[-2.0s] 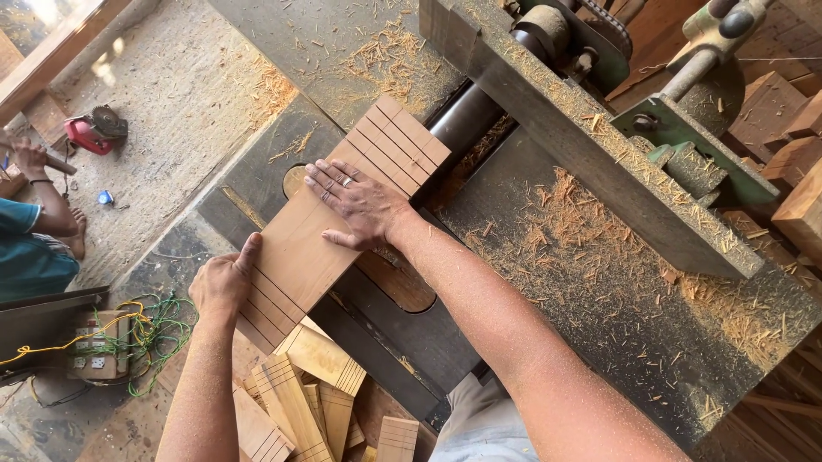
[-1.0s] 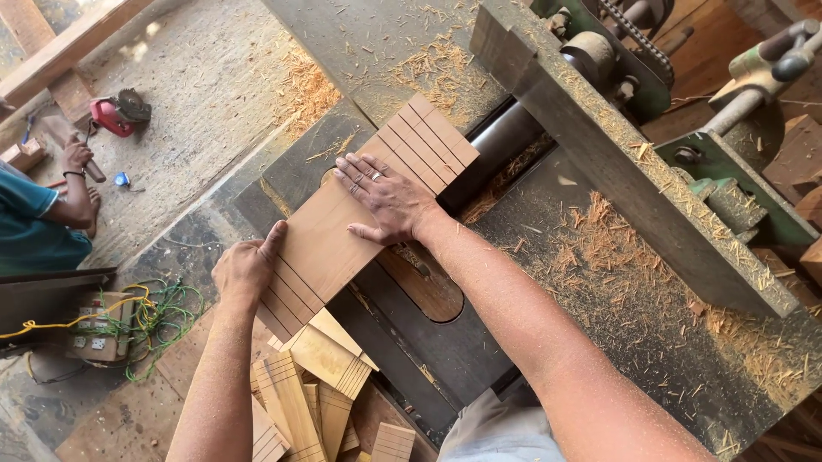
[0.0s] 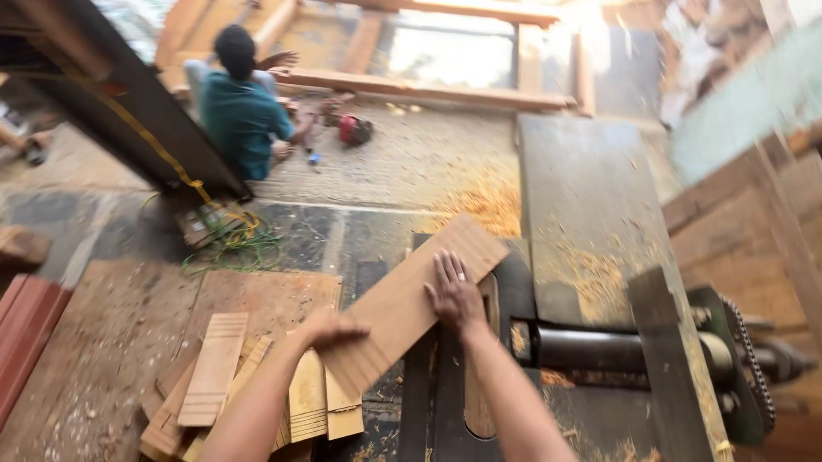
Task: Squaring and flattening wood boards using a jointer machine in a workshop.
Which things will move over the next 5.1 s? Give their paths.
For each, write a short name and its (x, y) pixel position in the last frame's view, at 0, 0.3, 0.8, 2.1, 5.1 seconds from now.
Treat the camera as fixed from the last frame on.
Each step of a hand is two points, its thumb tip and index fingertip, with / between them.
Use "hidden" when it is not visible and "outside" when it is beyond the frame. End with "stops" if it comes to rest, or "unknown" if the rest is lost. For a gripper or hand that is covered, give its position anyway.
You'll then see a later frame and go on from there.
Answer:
light brown grooved wooden board: (408, 304) (330, 415) outside outside outside
left hand: (367, 330)/(345, 330) outside outside (343, 410)/(339, 424) unknown
right hand: (422, 291)/(431, 260) (381, 409)/(402, 363) (403, 414)/(404, 388) (398, 431)/(392, 414) outside

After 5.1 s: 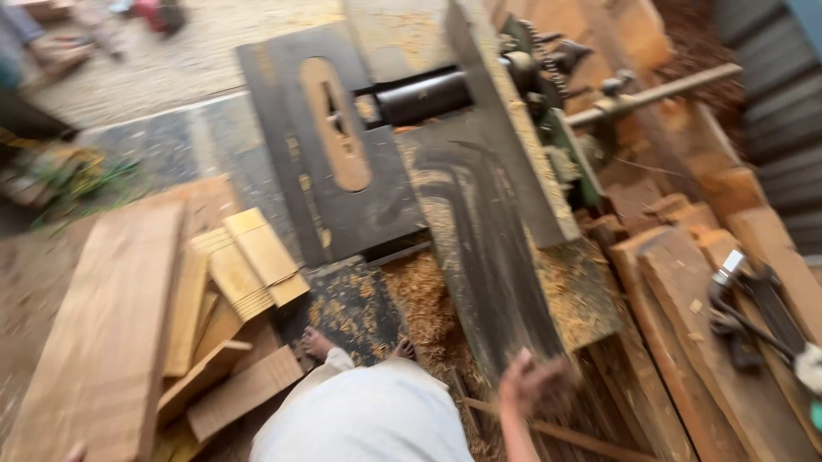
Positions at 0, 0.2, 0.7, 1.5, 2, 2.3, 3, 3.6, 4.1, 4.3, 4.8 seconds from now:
darker brown grooved wooden board: hidden (178, 302) (325, 250) (328, 223) (349, 252) (356, 219) (322, 195) (309, 191) (304, 184) (299, 182) (298, 177)
right hand: (526, 343)/(572, 354) (552, 379)/(597, 381) (429, 311)/(433, 282) (356, 226)/(352, 186) (373, 288)/(359, 253) (370, 238)/(358, 208) (322, 193)/(326, 155) (313, 189)/(325, 143) (306, 181)/(318, 135) (305, 180)/(316, 133) (303, 173)/(314, 126)

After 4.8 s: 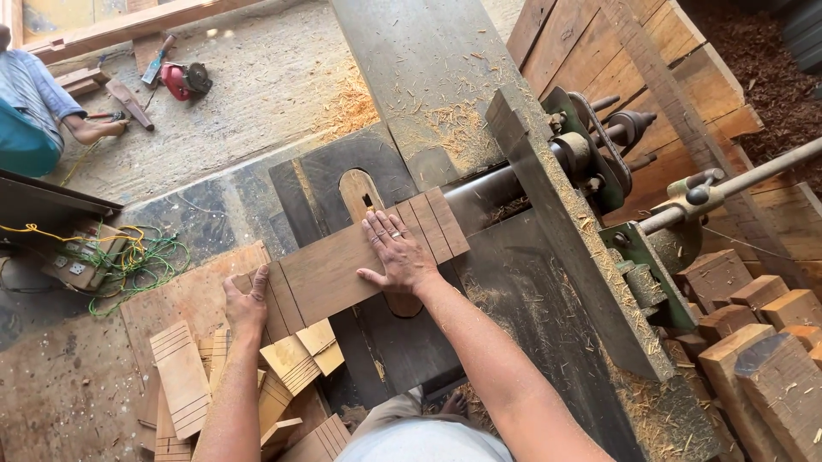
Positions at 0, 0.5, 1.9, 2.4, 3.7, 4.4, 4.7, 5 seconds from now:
darker brown grooved wooden board: (349, 267) (352, 261) (349, 241) (345, 236) (387, 288) (380, 268) (377, 264) (377, 260)
left hand: (266, 270)/(236, 277) (265, 265)/(237, 272) (264, 251)/(240, 260) (264, 253)/(232, 265) (316, 293)/(280, 292) (306, 273)/(272, 274) (307, 271)/(268, 272) (307, 266)/(266, 268)
right hand: (358, 273)/(367, 219) (359, 263)/(369, 211) (364, 246)/(368, 195) (361, 240)/(364, 189) (396, 284)/(410, 239) (384, 270)/(399, 220) (384, 264)/(397, 214) (386, 261)/(398, 211)

